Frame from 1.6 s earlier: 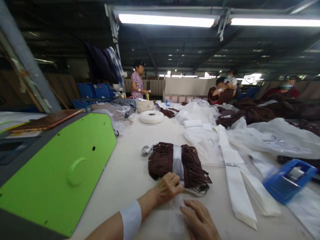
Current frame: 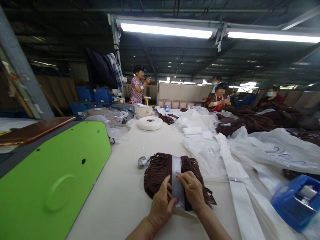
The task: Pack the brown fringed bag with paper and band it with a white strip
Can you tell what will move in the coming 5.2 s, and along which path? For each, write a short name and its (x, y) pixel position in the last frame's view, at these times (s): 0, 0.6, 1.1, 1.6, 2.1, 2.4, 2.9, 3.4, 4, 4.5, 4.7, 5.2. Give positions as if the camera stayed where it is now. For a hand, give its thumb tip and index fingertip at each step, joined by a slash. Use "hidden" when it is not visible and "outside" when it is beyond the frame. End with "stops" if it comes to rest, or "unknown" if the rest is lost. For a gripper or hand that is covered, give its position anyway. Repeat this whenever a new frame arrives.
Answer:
piece of clear tape: hidden hidden hidden hidden hidden hidden (301, 213) (250, 200) (177, 172) (176, 172) (176, 171) hidden
left hand: (172, 200)/(169, 178) (175, 197)/(180, 187) (179, 198)/(181, 186) (175, 198)/(181, 185) (174, 198)/(182, 187) (173, 198)/(183, 186) (173, 198)/(183, 186) (174, 197)/(181, 186) (182, 202)/(181, 185) stops
right hand: (179, 175)/(178, 179) (178, 174)/(179, 180) (178, 174)/(178, 180) (206, 176)/(203, 175) unknown

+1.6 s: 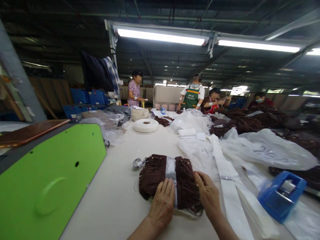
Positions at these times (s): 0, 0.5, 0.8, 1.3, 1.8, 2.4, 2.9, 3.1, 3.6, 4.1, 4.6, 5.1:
brown fringed bag: (170, 181) (164, 180) (165, 180) (164, 180) (170, 180) (167, 182) (167, 182) (167, 182) (167, 181) (166, 178) (167, 182) (170, 221)
translucent white strip: (171, 175) (169, 176) (170, 176) (169, 175) (171, 174) (168, 176) (168, 177) (167, 177) (168, 175) (167, 174) (168, 179) (172, 216)
piece of clear tape: hidden hidden hidden (276, 203) (233, 194) (169, 171) (168, 172) (168, 171) hidden hidden hidden hidden
left hand: (167, 197)/(172, 184) (165, 197)/(173, 186) (164, 197)/(174, 184) (164, 197)/(174, 185) (166, 196)/(172, 185) (173, 200)/(172, 184) (173, 199)/(172, 185) (173, 199)/(172, 185) (172, 199)/(172, 185) (169, 196)/(171, 189) (171, 209)/(172, 192) outside

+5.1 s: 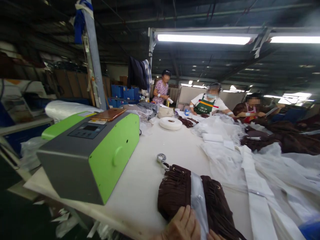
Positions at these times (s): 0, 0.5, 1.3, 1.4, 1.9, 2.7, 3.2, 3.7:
brown fringed bag: (196, 205) (193, 201) (188, 196) (188, 194) (188, 195) stops
translucent white strip: (198, 202) (196, 189) (194, 197) (194, 194) (193, 190) (194, 192) (196, 193) (193, 192)
left hand: (196, 230)/(197, 222) (164, 186)/(163, 191) (162, 190)/(163, 195) (162, 190)/(163, 193) (159, 190)/(160, 190) (159, 191)/(157, 188) (163, 189)/(161, 193) (160, 185)/(160, 197)

